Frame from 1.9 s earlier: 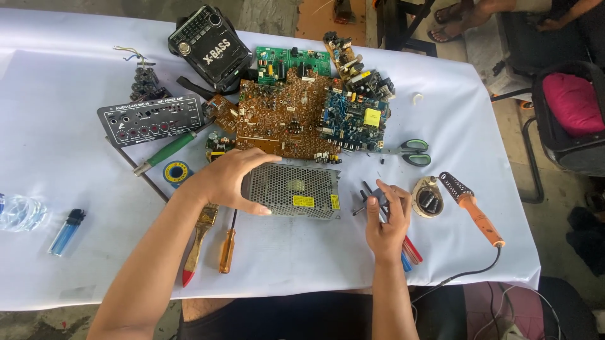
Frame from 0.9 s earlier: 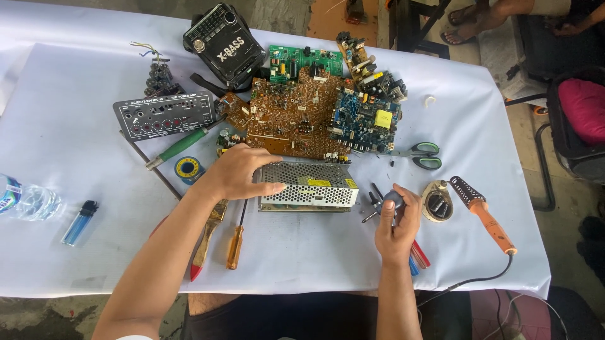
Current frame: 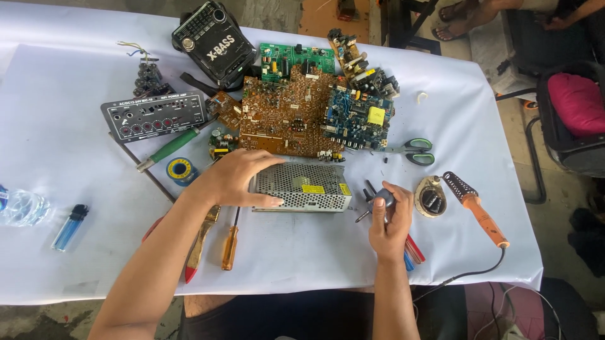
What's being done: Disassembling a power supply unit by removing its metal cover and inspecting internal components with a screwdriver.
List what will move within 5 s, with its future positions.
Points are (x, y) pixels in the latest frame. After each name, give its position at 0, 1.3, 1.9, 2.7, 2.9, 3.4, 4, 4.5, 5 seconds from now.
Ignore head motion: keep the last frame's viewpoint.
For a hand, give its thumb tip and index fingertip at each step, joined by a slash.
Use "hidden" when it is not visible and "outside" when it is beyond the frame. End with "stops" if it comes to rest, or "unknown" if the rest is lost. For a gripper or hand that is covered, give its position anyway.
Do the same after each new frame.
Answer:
perforated metal cover: (302, 186) (298, 190) (302, 188) (301, 190) (299, 190) (297, 192) (298, 191) (301, 167) (314, 152)
power supply base with circuit board: (300, 202) (295, 196) (302, 195) (289, 195) (288, 192) (291, 189) (292, 191) (299, 197) (306, 188)
stubby gray screwdriver: (381, 200) (377, 205) (359, 206) hidden hidden hidden hidden (360, 210) (360, 210)
left hand: (280, 210)/(280, 166) (271, 222)/(282, 169) (270, 223)/(283, 165) (262, 232)/(270, 157) (258, 230)/(266, 159) (262, 224)/(268, 161) (256, 220)/(273, 160) (256, 221)/(264, 150) (265, 225)/(271, 143)
right hand: (383, 198)/(385, 184) (379, 200)/(369, 197) (351, 198)/(352, 195) (313, 226)/(302, 177) (301, 219)/(294, 183) (298, 217)/(291, 194) (303, 213)/(296, 191) (314, 183)/(311, 157) (336, 148)/(337, 142)

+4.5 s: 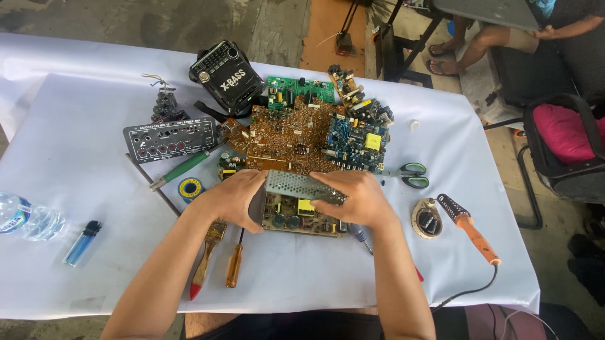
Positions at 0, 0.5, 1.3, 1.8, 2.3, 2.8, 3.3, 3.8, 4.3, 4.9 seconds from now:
perforated metal cover: (302, 186) (313, 175) (293, 169) (295, 153) (297, 154) (298, 158) (295, 162) stops
power supply base with circuit board: (301, 213) (310, 202) (322, 195) stops
left hand: (258, 238)/(268, 172) (267, 242)/(275, 165) (266, 160)/(271, 154) (266, 162)/(259, 151) (279, 174)/(259, 138) (278, 172)/(277, 154) (283, 184)/(279, 180) (281, 183)/(271, 191) (282, 186)/(266, 198) (281, 187)/(265, 199)
right hand: (315, 201)/(312, 177) (335, 170)/(335, 164) (332, 164)/(334, 155) (334, 169)/(348, 143) (334, 167)/(346, 145) (332, 170)/(342, 150) (335, 168)/(337, 160) (325, 178)/(323, 177) (320, 184)/(318, 183) (305, 224)/(303, 215)

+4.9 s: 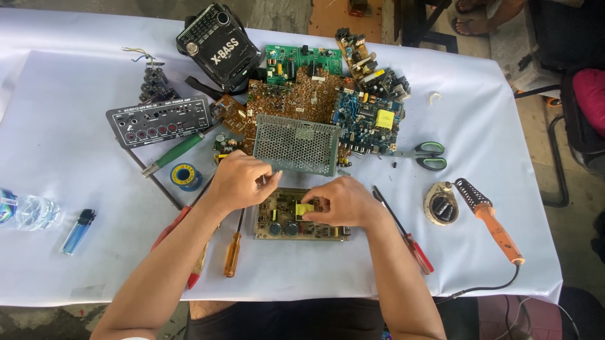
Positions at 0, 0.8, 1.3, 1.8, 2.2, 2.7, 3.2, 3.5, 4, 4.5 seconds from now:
wooden paintbrush with red tip: (201, 256) (202, 248) (203, 240) (270, 222) (279, 192) (275, 196) (252, 191) (254, 192) (255, 192) (259, 200)
left hand: (279, 174)/(262, 186) (217, 228)/(208, 223) (211, 239)/(206, 229) (250, 229)/(282, 211) (292, 195)/(281, 208) (288, 191)/(275, 205) (270, 185)/(262, 202) (271, 189)/(264, 204) (275, 186)/(272, 199) (285, 195)/(274, 203)
right hand: (306, 213)/(304, 204) (311, 213)/(307, 208) (310, 204)/(307, 203) (329, 172)/(327, 172) (336, 162)/(334, 165) (348, 161)/(347, 162) (394, 212)/(395, 204) (399, 235)/(401, 230) (413, 247)/(419, 237) (419, 249)/(422, 244)

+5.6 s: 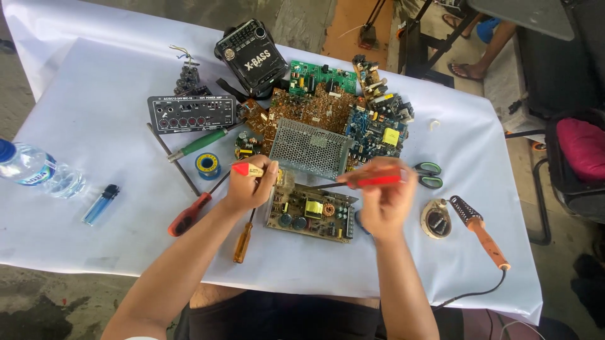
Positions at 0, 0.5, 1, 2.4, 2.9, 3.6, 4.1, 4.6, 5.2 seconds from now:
wooden paintbrush with red tip: (262, 173) (259, 174) (254, 174) (268, 182) (280, 169) (289, 178) (283, 177) (291, 182) (293, 184)
long screwdriver with translucent red handle: (364, 181) (340, 171) (335, 166) (367, 160) (367, 167) (369, 169) (374, 171) (370, 172) (385, 173)
left hand: (278, 162)/(272, 183) (274, 161)/(270, 180) (272, 163)/(266, 180) (283, 177)/(278, 190) (295, 169)/(295, 163) (302, 179)/(306, 172) (297, 175)/(303, 170) (304, 180)/(309, 173) (312, 190)/(308, 184)
right hand: (371, 183)/(379, 166) (329, 199)/(341, 181) (329, 195)/(343, 158) (357, 179)/(385, 165) (354, 183)/(385, 170) (356, 185)/(386, 170) (359, 189)/(386, 168) (350, 190)/(373, 167) (373, 192)/(395, 169)

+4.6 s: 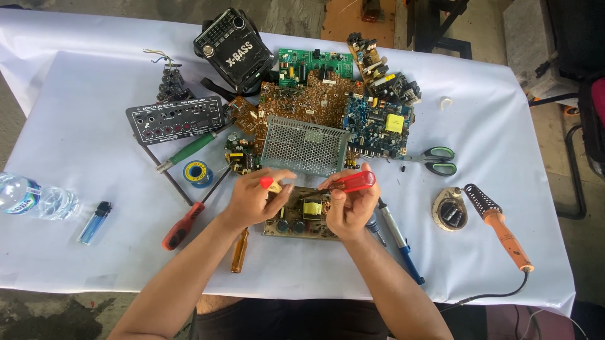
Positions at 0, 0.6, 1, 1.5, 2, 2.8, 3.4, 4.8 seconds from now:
wooden paintbrush with red tip: (276, 187) (279, 189) (263, 184) (270, 181) (272, 183) (265, 178) (267, 179) (278, 194)
long screwdriver with translucent red handle: (344, 185) (363, 183) (356, 186) (345, 192) (352, 191) (327, 190) (326, 203) (328, 195)
left hand: (290, 184)/(296, 175) (300, 194)/(295, 187) (278, 182)/(276, 187) (286, 182)/(284, 188) (290, 188)/(288, 192) (283, 179)/(282, 183) (285, 180)/(282, 185) (297, 193)/(291, 191)
right hand: (340, 192)/(364, 165) (366, 192)/(390, 164) (358, 196)/(382, 168) (340, 201)/(369, 176) (349, 203)/(379, 175) (314, 199)/(336, 171) (318, 206)/(342, 192) (320, 201)/(344, 187)

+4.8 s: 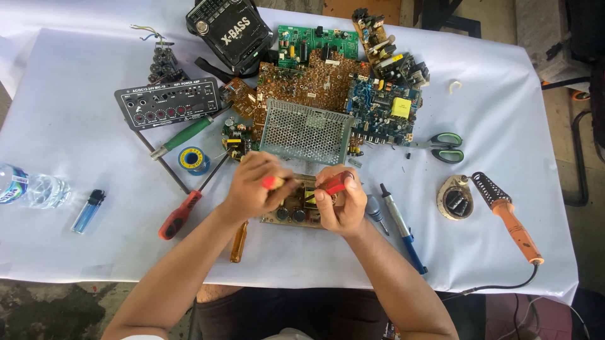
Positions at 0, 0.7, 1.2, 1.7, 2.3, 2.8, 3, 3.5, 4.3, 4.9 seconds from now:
wooden paintbrush with red tip: (277, 183) (280, 176) (256, 169) (237, 165) (238, 165) (237, 165) (237, 165) (239, 164) (263, 160) (236, 154)
long screwdriver with translucent red handle: (330, 185) (326, 188) (329, 189) (316, 183) (301, 179) (308, 182) (305, 181) (304, 183) (340, 184) (322, 186)
left hand: (297, 182)/(291, 180) (298, 185)/(293, 186) (274, 165)/(273, 168) (249, 158)/(258, 157) (250, 160)/(259, 156) (251, 160)/(259, 156) (250, 160)/(259, 157) (251, 160)/(259, 157) (279, 160)/(274, 173) (244, 144)/(254, 158)
right hand: (321, 191)/(347, 177) (317, 194)/(337, 180) (323, 195)/(347, 181) (305, 195)/(342, 188) (303, 188)/(320, 173) (305, 185)/(341, 162) (308, 192)/(333, 164) (303, 193)/(325, 171) (345, 195)/(385, 177) (323, 196)/(353, 177)

